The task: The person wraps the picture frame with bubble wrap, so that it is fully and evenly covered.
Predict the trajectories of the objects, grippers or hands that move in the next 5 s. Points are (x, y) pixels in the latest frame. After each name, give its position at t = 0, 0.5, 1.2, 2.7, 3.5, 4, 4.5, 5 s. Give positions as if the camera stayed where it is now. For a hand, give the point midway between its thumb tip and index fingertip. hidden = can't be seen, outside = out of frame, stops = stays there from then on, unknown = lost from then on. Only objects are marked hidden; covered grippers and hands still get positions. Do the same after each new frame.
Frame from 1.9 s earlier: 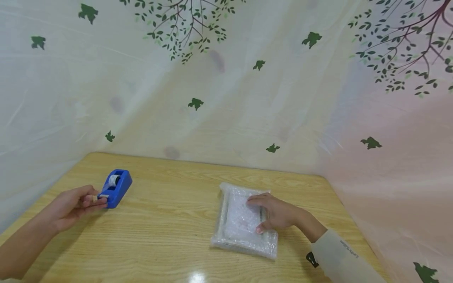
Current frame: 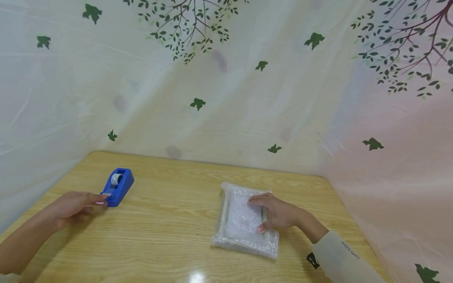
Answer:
strip of clear adhesive tape: (102, 202) (105, 200) (105, 201) (111, 209) (147, 201) (175, 199) (199, 193) (220, 199)
left hand: (109, 201) (109, 200) (109, 202) (115, 207) (152, 197) (179, 194) (201, 190) (225, 193)

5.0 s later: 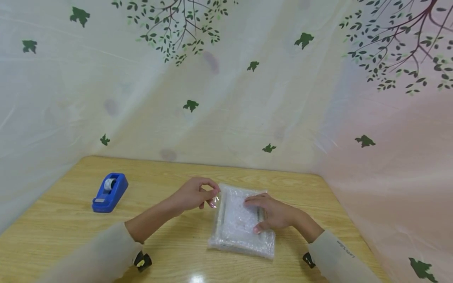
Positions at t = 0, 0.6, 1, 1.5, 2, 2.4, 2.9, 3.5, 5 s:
strip of clear adhesive tape: (214, 200) (240, 207) stops
left hand: (219, 194) (243, 209) (244, 209) (244, 209) (242, 209) (241, 208) (241, 205) (240, 205) (238, 203)

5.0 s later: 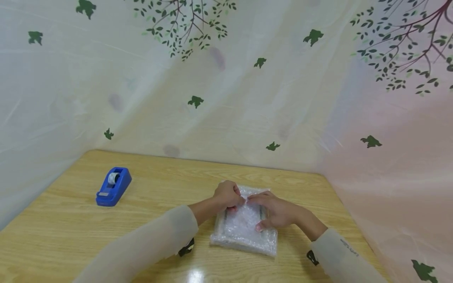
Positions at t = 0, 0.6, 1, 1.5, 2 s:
left hand: (241, 200) (243, 201) (243, 212) (240, 220) (240, 222)

